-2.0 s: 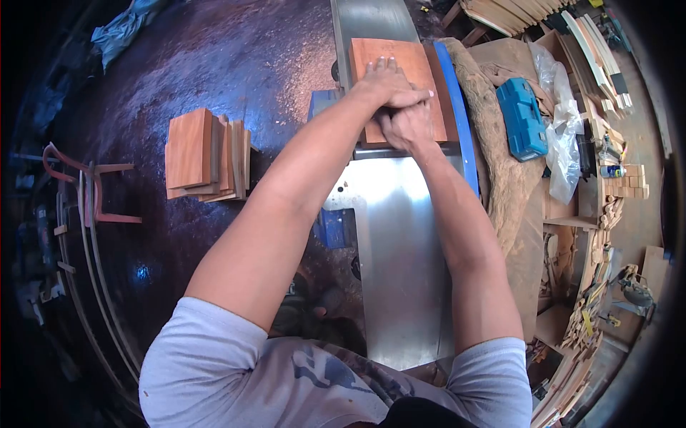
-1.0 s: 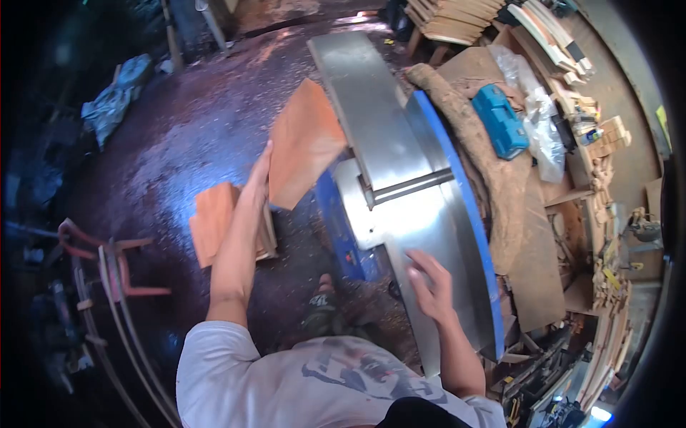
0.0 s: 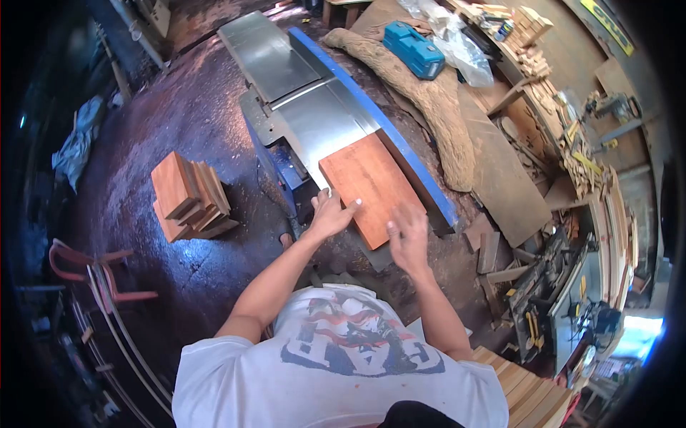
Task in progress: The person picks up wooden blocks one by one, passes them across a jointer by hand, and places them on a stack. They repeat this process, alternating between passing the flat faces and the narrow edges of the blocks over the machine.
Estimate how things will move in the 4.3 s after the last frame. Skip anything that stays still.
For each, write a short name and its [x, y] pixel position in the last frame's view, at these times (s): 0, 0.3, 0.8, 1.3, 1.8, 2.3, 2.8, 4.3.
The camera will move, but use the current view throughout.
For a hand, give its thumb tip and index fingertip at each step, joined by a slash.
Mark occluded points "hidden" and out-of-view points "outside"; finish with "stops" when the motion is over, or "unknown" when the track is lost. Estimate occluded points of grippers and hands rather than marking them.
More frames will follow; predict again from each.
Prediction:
thick reddish wooden block: [371, 188] [364, 177] [334, 137] [318, 114] [317, 112] [311, 106] [305, 96] [282, 68]
left hand: [357, 201]/[338, 195] [376, 175]/[363, 157] [350, 123]/[330, 105] [334, 103]/[314, 87] [332, 100]/[312, 85] unknown
right hand: [388, 227]/[395, 208] [368, 208]/[371, 188] [343, 155]/[342, 146] [324, 129]/[322, 119] [324, 126]/[320, 116] [319, 121]/[317, 112] [310, 108]/[309, 100] [282, 74]/[283, 70]

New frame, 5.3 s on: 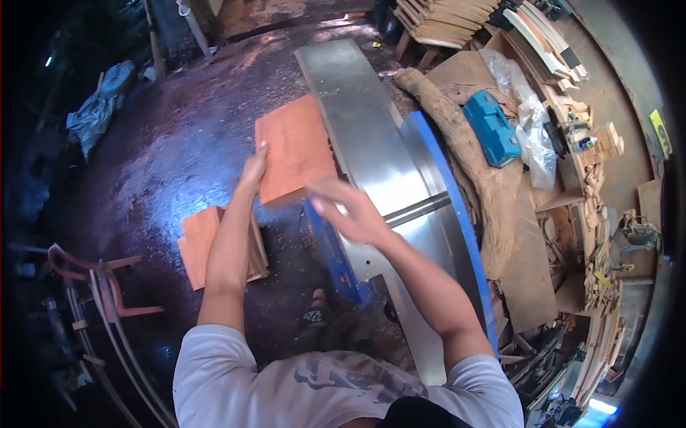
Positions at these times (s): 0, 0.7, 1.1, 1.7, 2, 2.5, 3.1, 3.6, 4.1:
thick reddish wooden block: [295, 150] [293, 371] [466, 347] [476, 310] [468, 280] [454, 237] [434, 184] [414, 144] [460, 251]
left hand: [265, 139]/[275, 151] [308, 373]/[343, 352] [447, 353]/[437, 330] [492, 329]/[464, 306] [490, 303]/[455, 279] [479, 252]/[454, 233] [453, 183]/[434, 181] [432, 140]/[419, 143] [485, 284]/[461, 246]
right hand: [319, 207]/[310, 186] [420, 394]/[415, 369] [472, 378]/[491, 351] [482, 336]/[504, 308] [480, 299]/[491, 271] [473, 254]/[476, 221] [450, 187]/[449, 156] [429, 144]/[431, 117] [474, 272]/[487, 238]

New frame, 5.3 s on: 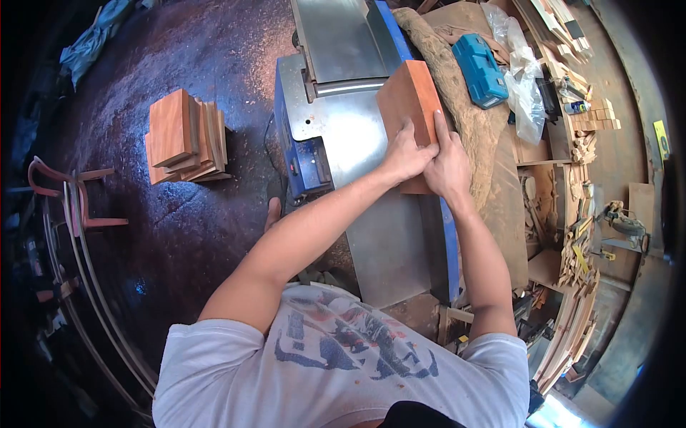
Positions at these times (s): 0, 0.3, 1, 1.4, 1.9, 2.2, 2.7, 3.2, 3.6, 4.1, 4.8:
thick reddish wooden block: [412, 123] [406, 107] [393, 66] [388, 51] [378, 29] [370, 10] [407, 122] [432, 222] [418, 152] [405, 109] [394, 69]
left hand: [439, 148]/[402, 122] [433, 125]/[400, 105] [414, 69]/[395, 65] [406, 46]/[392, 49] [392, 19]/[385, 26] [388, 5]/[378, 10] [436, 168]/[402, 119] [456, 263]/[425, 219] [446, 178]/[408, 142] [430, 124]/[394, 97] [413, 69]/[385, 55]
right hand: [426, 150]/[440, 113] [421, 131]/[433, 95] [407, 79]/[414, 51] [398, 55]/[403, 38] [386, 30]/[391, 7] [379, 7]/outside [430, 166]/[448, 125] [439, 260]/[461, 232] [436, 182]/[445, 147] [425, 131]/[433, 95] [407, 82]/[414, 51]

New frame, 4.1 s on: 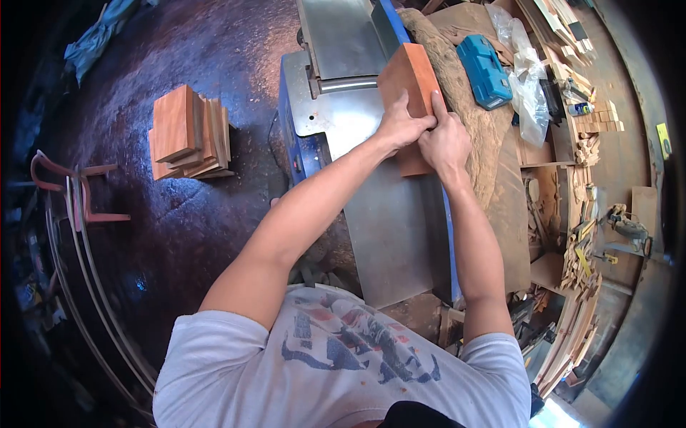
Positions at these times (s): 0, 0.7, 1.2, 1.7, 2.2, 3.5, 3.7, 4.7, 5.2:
thick reddish wooden block: [409, 106] [399, 66] [389, 43] [378, 23] [370, 10] [169, 268] [127, 241] [154, 153] [154, 153]
left hand: [434, 120]/[398, 94] [418, 66]/[390, 52] [405, 36]/[380, 30] [396, 12]/[375, 11] outside [166, 281]/[175, 272] [129, 253]/[132, 253] [156, 182]/[158, 190] [200, 259]/[194, 262]
right hand: [429, 127]/[437, 92] [411, 78]/[419, 48] [397, 45]/[406, 27] [385, 21]/[393, 3] [376, 10]/outside [221, 278]/[226, 245] [234, 247]/[246, 231] [251, 307]/[272, 310] [279, 427]/[262, 422]

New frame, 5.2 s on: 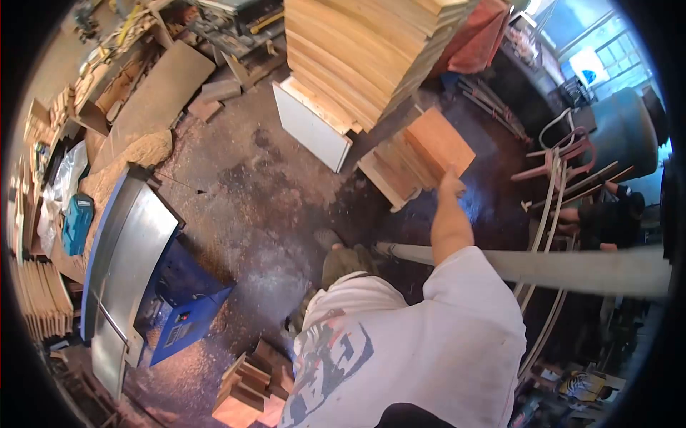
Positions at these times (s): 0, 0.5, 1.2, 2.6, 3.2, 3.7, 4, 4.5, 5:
thick reddish wooden block: [439, 143] [437, 142] [438, 142] [124, 259] [121, 263] [118, 273] [113, 288] [110, 301] [108, 305]
left hand: [273, 354]/[282, 357] [281, 329]/[279, 332] [421, 134]/[407, 120] [117, 292]/[118, 306] [128, 260]/[130, 280] [106, 262]/[107, 275] [101, 277]/[103, 292] [98, 288]/[101, 304] unknown
right hand: [447, 165]/[459, 186] [437, 162]/[467, 161] [454, 161]/[456, 172] [141, 231]/[141, 212] [134, 246]/[125, 246] [127, 265]/[123, 270] [123, 279]/[118, 285] [117, 294]/[115, 298] [116, 298]/[113, 302]

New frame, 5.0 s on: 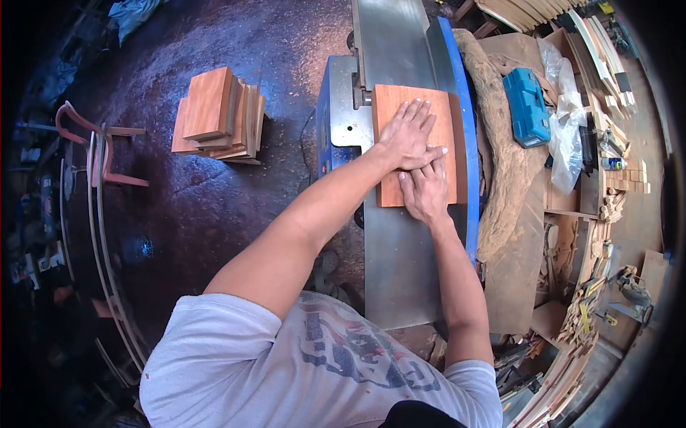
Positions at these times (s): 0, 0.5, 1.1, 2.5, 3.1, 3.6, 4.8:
thick reddish wooden block: [415, 144] [413, 123] [408, 82] [383, 22] [294, 109] [415, 247] [413, 155]
right hand: [404, 175]/[407, 159] [404, 149]/[406, 135] [397, 99]/[401, 87] [368, 27]/[372, 16] [338, 231]/[373, 205] [408, 298]/[443, 293] [397, 190]/[410, 166]

